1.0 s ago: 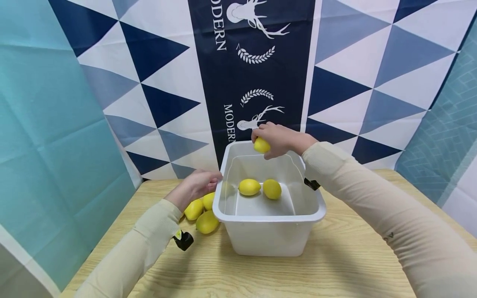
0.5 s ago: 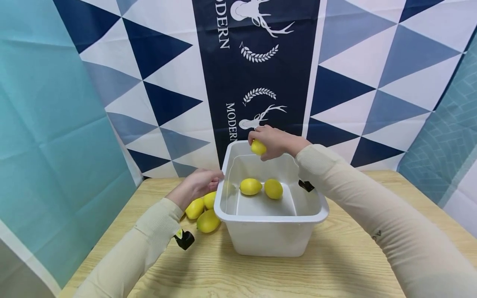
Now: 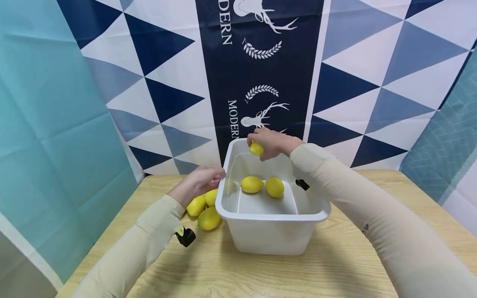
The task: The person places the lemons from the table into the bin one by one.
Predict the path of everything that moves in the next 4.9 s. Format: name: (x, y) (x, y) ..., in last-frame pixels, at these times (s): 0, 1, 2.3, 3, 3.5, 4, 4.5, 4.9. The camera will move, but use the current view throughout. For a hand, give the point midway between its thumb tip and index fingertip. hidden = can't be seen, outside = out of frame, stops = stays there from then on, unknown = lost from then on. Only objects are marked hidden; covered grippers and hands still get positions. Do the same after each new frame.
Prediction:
yellow lemon: (257, 148) (264, 184) stops
left hand: (233, 174) (232, 173) (232, 173) (232, 172) (232, 172) (226, 177) (215, 197) (219, 205)
right hand: (264, 154) (282, 155) (316, 158) (317, 166) stops

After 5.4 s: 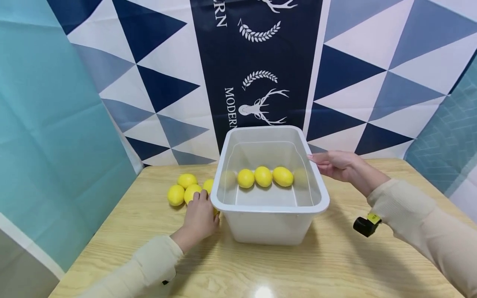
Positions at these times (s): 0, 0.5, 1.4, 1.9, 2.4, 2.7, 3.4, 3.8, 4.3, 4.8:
yellow lemon: (210, 210) (210, 211) (210, 213) (208, 215) (209, 215) (207, 218) (202, 225) (199, 218) (195, 206) (194, 199)
left hand: (223, 207) (224, 207) (220, 211) (218, 215) (220, 214) (219, 219) (211, 231) (207, 225) (204, 213) (203, 207)

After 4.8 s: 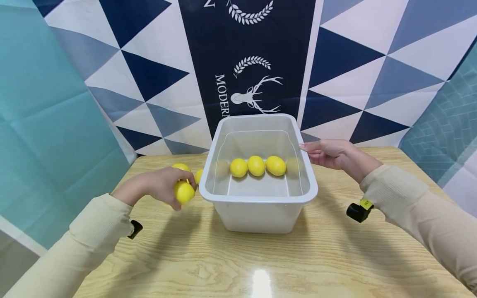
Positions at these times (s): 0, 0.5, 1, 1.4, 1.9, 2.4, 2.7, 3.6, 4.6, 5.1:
yellow lemon: (183, 192) (181, 182) (180, 174) (184, 166) (191, 155) (199, 150) (206, 146) (228, 142) (241, 141) (239, 146)
left hand: (193, 201) (189, 190) (189, 183) (193, 175) (201, 162) (209, 157) (216, 153) (238, 147) (252, 146) (250, 152)

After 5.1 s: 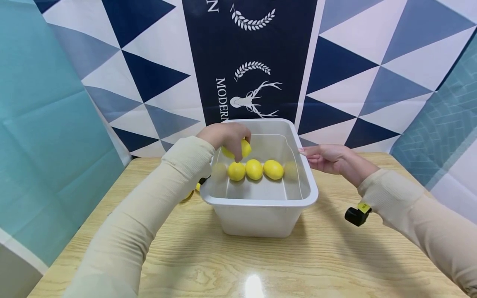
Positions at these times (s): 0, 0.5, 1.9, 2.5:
yellow lemon: (240, 149) (262, 197) stops
left hand: (251, 154) (250, 154) (209, 152) (207, 176)

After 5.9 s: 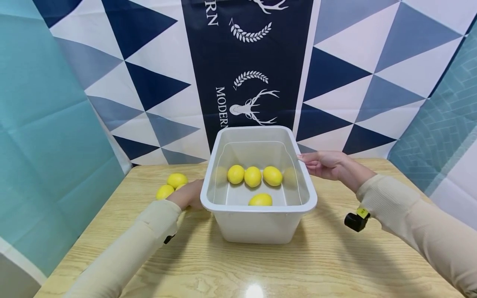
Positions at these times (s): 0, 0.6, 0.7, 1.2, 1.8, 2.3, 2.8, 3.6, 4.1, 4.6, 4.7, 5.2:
yellow lemon: hidden hidden hidden (200, 194) (195, 188) (193, 183) (190, 179) (191, 167) (195, 160) (200, 156) (201, 155) (210, 149)

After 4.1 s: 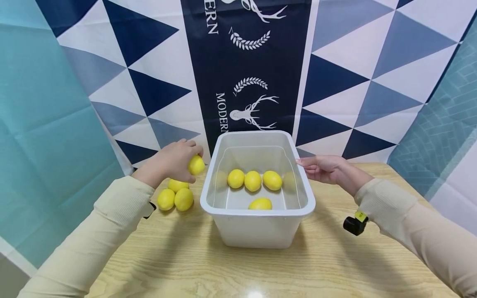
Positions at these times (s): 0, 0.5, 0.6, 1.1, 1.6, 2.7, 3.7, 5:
yellow lemon: (195, 165) (201, 160) (201, 160) (210, 153) (220, 147) (238, 146) (249, 142) (241, 199)
left hand: (205, 169) (210, 165) (210, 164) (219, 158) (229, 152) (246, 151) (257, 142) (215, 155)

